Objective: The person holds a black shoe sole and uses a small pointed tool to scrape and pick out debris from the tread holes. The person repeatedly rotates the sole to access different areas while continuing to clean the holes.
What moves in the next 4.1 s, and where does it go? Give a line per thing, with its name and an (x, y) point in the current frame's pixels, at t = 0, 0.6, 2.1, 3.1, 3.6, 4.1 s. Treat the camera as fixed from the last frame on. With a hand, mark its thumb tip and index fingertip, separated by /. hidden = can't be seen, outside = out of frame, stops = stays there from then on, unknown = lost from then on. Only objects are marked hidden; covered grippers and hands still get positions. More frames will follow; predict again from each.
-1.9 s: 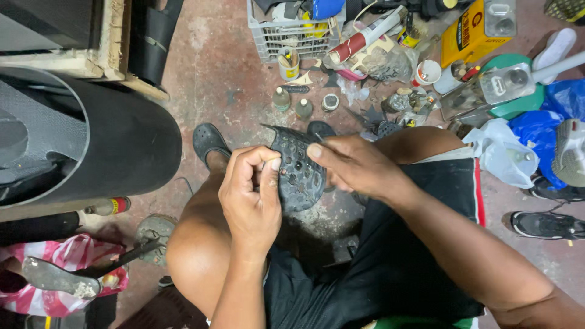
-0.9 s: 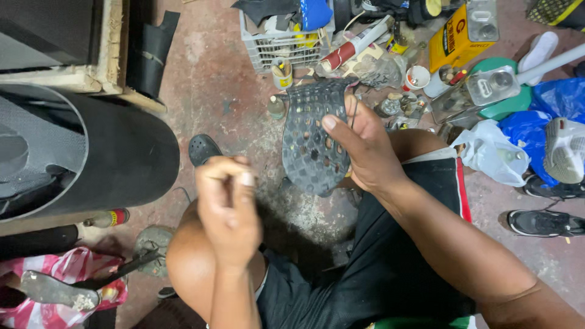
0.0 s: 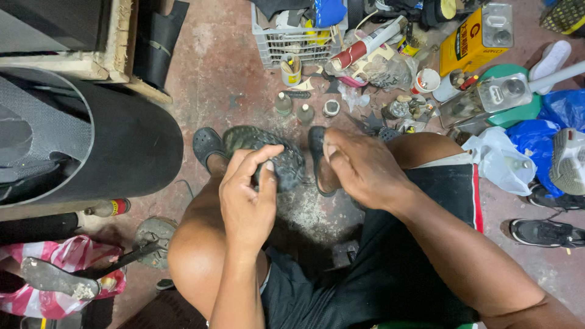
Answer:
black perforated shoe sole: (274, 157) (282, 152) (287, 164) (297, 177) (305, 200) (305, 196)
left hand: (269, 168)/(277, 147) (272, 164)/(270, 161) (283, 168)/(275, 159) (295, 184)/(288, 163) (300, 203)/(302, 182) (297, 199)/(299, 178)
right hand: (331, 153)/(332, 155) (315, 172)/(321, 169) (329, 151)/(326, 149) (306, 175)/(317, 167) (317, 191)/(339, 187) (317, 180)/(326, 179)

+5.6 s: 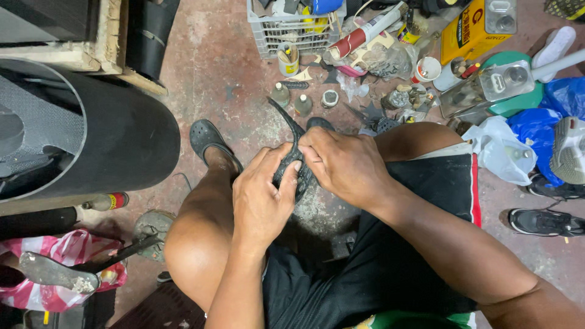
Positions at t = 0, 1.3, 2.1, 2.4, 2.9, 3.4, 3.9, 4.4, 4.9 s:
black perforated shoe sole: (294, 155) (300, 143) (310, 143) (305, 131) (306, 134) (291, 134) (251, 145) (246, 128) (276, 112)
small awl with yellow handle: hidden (336, 163) hidden hidden hidden hidden (346, 151) (338, 161) (311, 151)
left hand: (295, 166)/(291, 145) (293, 161)/(285, 140) (286, 159)/(280, 148) (295, 177)/(292, 169) (242, 164)/(241, 166) (276, 161)/(281, 144) (231, 137)/(244, 138) (221, 135)/(228, 116) (267, 141)/(211, 99)
right hand: (303, 154)/(310, 146) (315, 138)/(310, 134) (301, 155)/(301, 136) (300, 163)/(313, 156) (302, 156)/(294, 138) (293, 174)/(291, 164) (341, 110)/(331, 129) (320, 140)/(297, 145) (307, 150)/(305, 141)

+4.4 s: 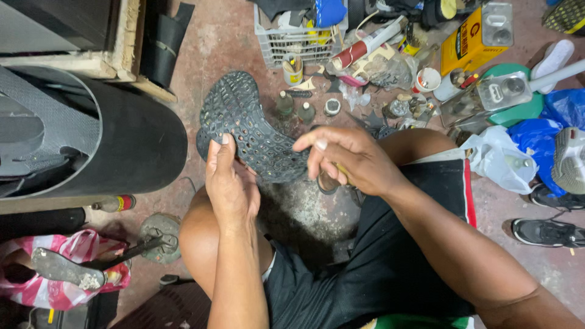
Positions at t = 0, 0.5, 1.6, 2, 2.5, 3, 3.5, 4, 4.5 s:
black perforated shoe sole: (250, 133) (279, 117) (258, 115) (260, 118) (268, 122) (271, 128) (259, 132) (286, 139) (275, 140)
small awl with yellow handle: (338, 164) (313, 154) (305, 150) (304, 151) (315, 152) (327, 157) (335, 144) (322, 149) (336, 154)
left hand: (227, 138)/(234, 121) (271, 145)/(218, 105) (275, 142)/(216, 108) (272, 140)/(225, 107) (282, 141)/(241, 106) (274, 140)/(242, 109) (257, 138)/(226, 110) (279, 144)/(281, 114) (265, 141)/(265, 144)
right hand: (320, 144)/(299, 149) (309, 154)/(307, 145) (305, 152)/(308, 148) (300, 150)/(304, 152) (303, 155)/(318, 164) (309, 155)/(320, 167) (317, 139)/(315, 131) (309, 149)/(310, 149) (311, 151)/(310, 148)

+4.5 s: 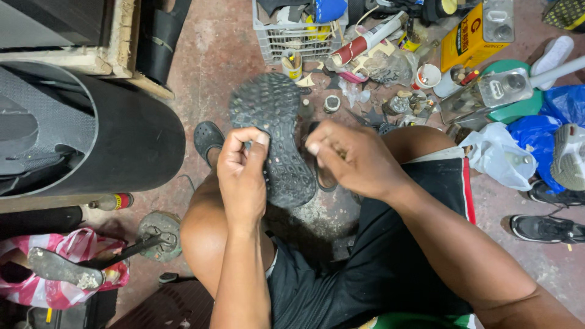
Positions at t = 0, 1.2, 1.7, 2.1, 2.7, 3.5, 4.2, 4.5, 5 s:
black perforated shoe sole: (274, 137) (286, 128) (267, 122) (271, 118) (274, 120) (279, 113) (264, 117) (278, 115) (280, 115)
small awl with yellow handle: (336, 152) hidden hidden (322, 145) (322, 144) (328, 147) (305, 148) hidden hidden
left hand: (264, 138)/(264, 141) (267, 135)/(256, 138) (265, 142)/(258, 132) (278, 144)/(265, 128) (287, 144)/(277, 130) (291, 144)/(283, 126) (266, 137)/(257, 129) (277, 142)/(272, 138) (287, 146)/(282, 145)
right hand: (311, 148)/(310, 146) (343, 111)/(338, 117) (317, 133)/(319, 127) (303, 139)/(304, 135) (303, 134)/(307, 135) (305, 139)/(316, 147) (305, 149)/(307, 148) (300, 145)/(306, 141) (302, 153)/(315, 150)

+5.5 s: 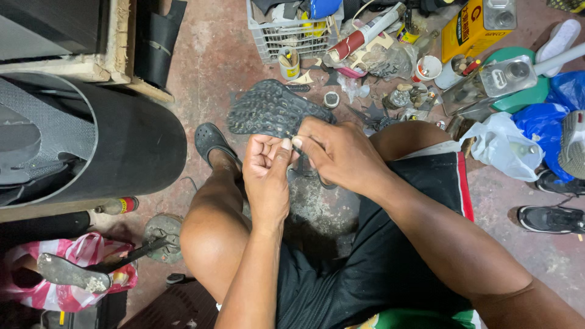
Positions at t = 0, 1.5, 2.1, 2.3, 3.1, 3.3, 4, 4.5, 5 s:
black perforated shoe sole: (278, 113) (312, 136) (307, 116) (307, 101) (304, 125) (304, 127) (302, 114) (284, 162) (281, 169)
small awl with yellow handle: hidden (339, 105) (335, 153) (332, 154) (339, 155) (338, 155) (331, 118) (315, 136) (297, 157)
left hand: (287, 143)/(282, 140) (295, 151)/(286, 133) (290, 146)/(285, 135) (285, 145)/(282, 140) (274, 146)/(271, 140) (279, 147)/(283, 136) (260, 147)/(251, 128) (294, 156)/(282, 144) (268, 145)/(266, 152)
right hand: (298, 140)/(306, 147) (313, 131)/(302, 122) (308, 134)/(299, 125) (300, 141)/(298, 131) (303, 142)/(297, 131) (303, 144)/(296, 133) (309, 143)/(325, 137) (314, 158)/(318, 144) (309, 161)/(313, 158)

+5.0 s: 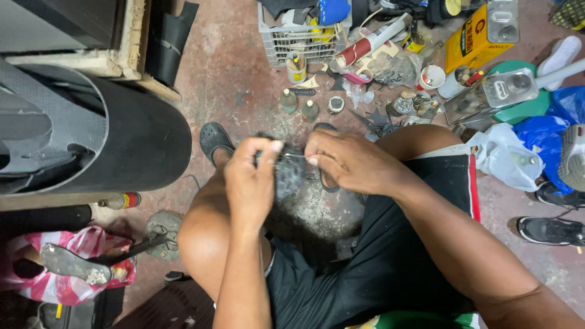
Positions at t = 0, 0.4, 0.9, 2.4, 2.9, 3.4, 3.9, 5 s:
black perforated shoe sole: (285, 169) (282, 144) (290, 135) (292, 171) (294, 171) (293, 162) (297, 158) (291, 158)
small awl with yellow handle: (302, 157) (303, 137) hidden (317, 161) (323, 156) hidden hidden (329, 117)
left hand: (274, 144)/(271, 151) (253, 139)/(269, 138) (273, 148)/(270, 125) (277, 167)/(286, 153) (281, 165)/(290, 152) (283, 160)/(288, 145) (286, 162)/(292, 145) (262, 154)/(267, 139)
right hand: (314, 162)/(317, 159) (299, 151)/(302, 157) (314, 124)/(311, 130) (299, 164)/(317, 163) (305, 159)/(325, 171) (303, 153)/(317, 161) (303, 154)/(316, 164) (332, 120)/(328, 140)

